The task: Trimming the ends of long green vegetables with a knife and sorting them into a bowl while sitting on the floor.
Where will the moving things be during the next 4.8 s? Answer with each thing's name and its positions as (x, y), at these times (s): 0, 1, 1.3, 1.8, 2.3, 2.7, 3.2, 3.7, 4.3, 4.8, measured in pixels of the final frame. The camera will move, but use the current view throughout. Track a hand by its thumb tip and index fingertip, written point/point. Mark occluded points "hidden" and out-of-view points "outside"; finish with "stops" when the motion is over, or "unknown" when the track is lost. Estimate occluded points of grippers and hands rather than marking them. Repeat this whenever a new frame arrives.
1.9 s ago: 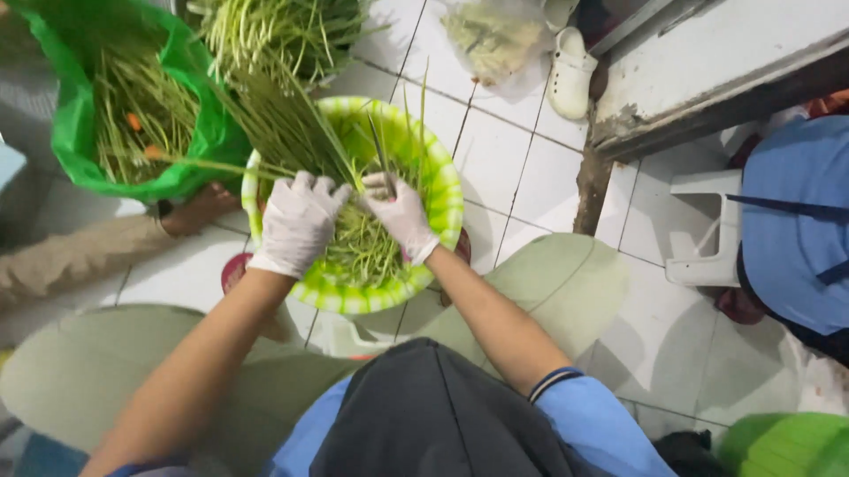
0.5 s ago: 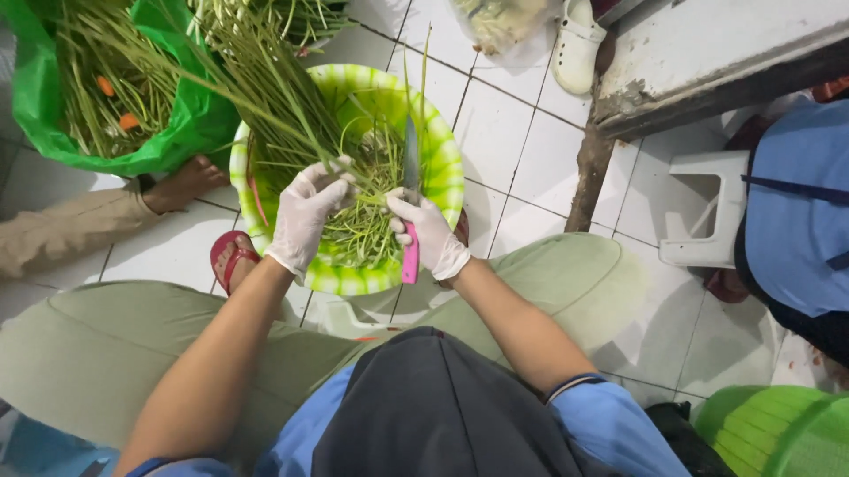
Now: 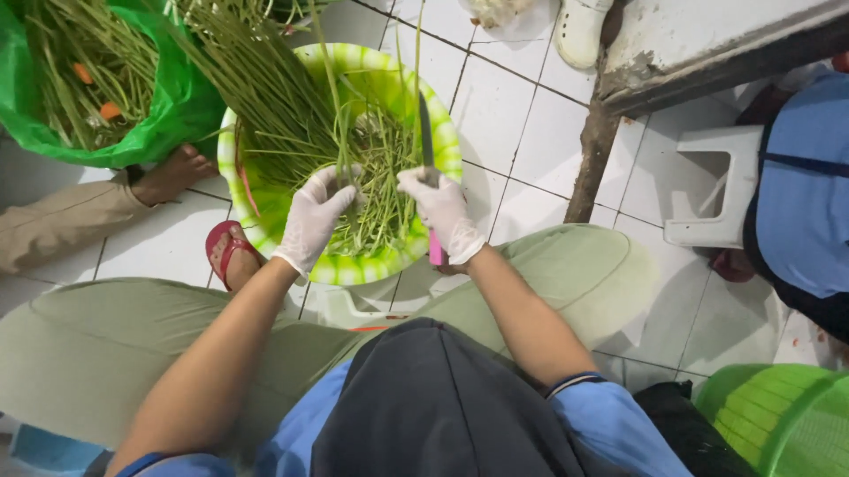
knife with pink handle: (430, 175) (464, 147) (445, 148) (438, 160) (437, 168) (441, 159) (436, 154) (425, 149) (392, 227) (383, 213)
long green stalk: hidden hidden hidden hidden hidden hidden hidden (301, 153) (303, 163) (311, 167)
left hand: (360, 193)/(360, 170) (350, 172)/(352, 178) (338, 170)/(340, 168) (335, 178)/(330, 175) (341, 209)/(341, 210) (371, 224)/(370, 221) (330, 169)/(329, 174) (318, 152)/(317, 152) (365, 200)/(347, 175) (366, 213)/(366, 208)
right hand: (400, 180)/(407, 182) (446, 146)/(443, 150) (423, 154)/(424, 160) (415, 160)/(420, 169) (419, 163)/(423, 174) (424, 167)/(429, 178) (420, 157)/(425, 166) (411, 163)/(413, 156) (371, 235)/(375, 226) (386, 199)/(367, 174)

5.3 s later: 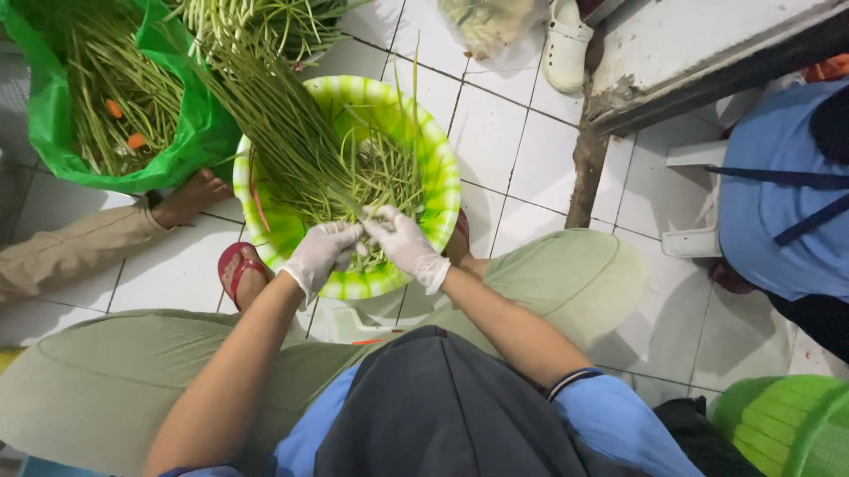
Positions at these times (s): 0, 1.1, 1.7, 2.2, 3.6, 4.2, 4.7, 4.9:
knife with pink handle: (375, 223) hidden (370, 228) (414, 206) (443, 163) (390, 196) (423, 182) (420, 195)
long green stalk: (325, 192) (313, 218) (314, 210) (277, 92) hidden hidden hidden hidden
long green stalk: hidden hidden hidden hidden hidden hidden (375, 145) (359, 137)
left hand: (367, 228)/(369, 234) (345, 226)/(359, 232) (316, 194)/(320, 192) (308, 118)/(302, 104) (329, 149)/(332, 154) (350, 175)/(358, 176) (319, 222)/(307, 218) (340, 198)/(337, 188)
right hand: (366, 219)/(365, 210) (394, 206)/(407, 226) (350, 252)/(352, 239) (383, 213)/(386, 201) (424, 173)/(418, 165) (368, 208)/(378, 198) (393, 196)/(402, 188) (385, 208)/(395, 198)

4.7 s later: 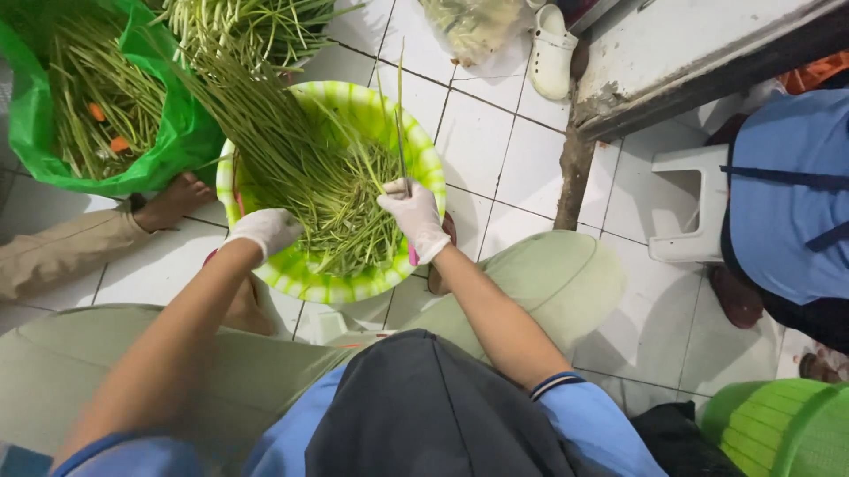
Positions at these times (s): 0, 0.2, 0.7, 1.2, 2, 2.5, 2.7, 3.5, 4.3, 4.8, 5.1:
knife with pink handle: (406, 186) (401, 197) (382, 218) (388, 214) (379, 201) (392, 204) (399, 200) (384, 209) (392, 201) stops
long green stalk: (358, 148) (340, 140) (281, 140) (245, 144) (265, 166) (245, 162) (248, 160) (276, 166) (267, 159) (315, 164) (337, 174)
left hand: (303, 226)/(292, 223) (319, 200)/(318, 190) (313, 169)/(317, 147) (281, 168)/(281, 145) (305, 185)/(309, 172) (278, 175)/(282, 159) (287, 179)/(291, 161) (310, 190)/(314, 176) (301, 192)/(305, 175) (328, 209)/(335, 197) (343, 220)/(355, 214)
right hand: (376, 199)/(385, 191) (366, 210)/(377, 200) (350, 230)/(361, 220) (365, 221)/(366, 215) (354, 213)/(362, 211) (372, 214)/(375, 209) (377, 206)/(386, 208) (357, 218)/(361, 209) (368, 214)/(374, 208) (371, 216)/(361, 194) (374, 216)/(358, 196)

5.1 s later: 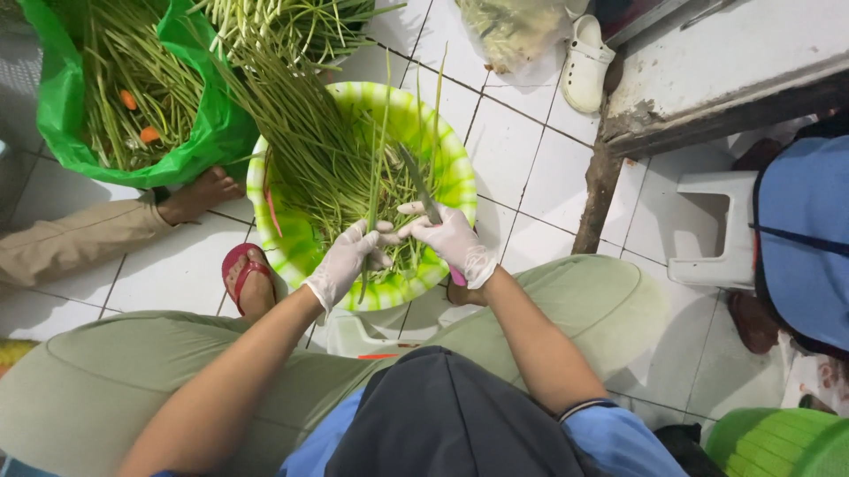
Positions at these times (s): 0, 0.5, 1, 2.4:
knife with pink handle: (432, 213) (418, 231) (429, 223) (449, 220)
long green stalk: (375, 186) (371, 191) (369, 197) (360, 228)
left hand: (379, 233)/(389, 227) (379, 235)/(387, 229) (370, 239)/(378, 229) (343, 266)/(347, 253)
right hand: (414, 233)/(398, 211) (390, 245)/(398, 232) (411, 239)/(407, 224) (434, 182)/(432, 190)

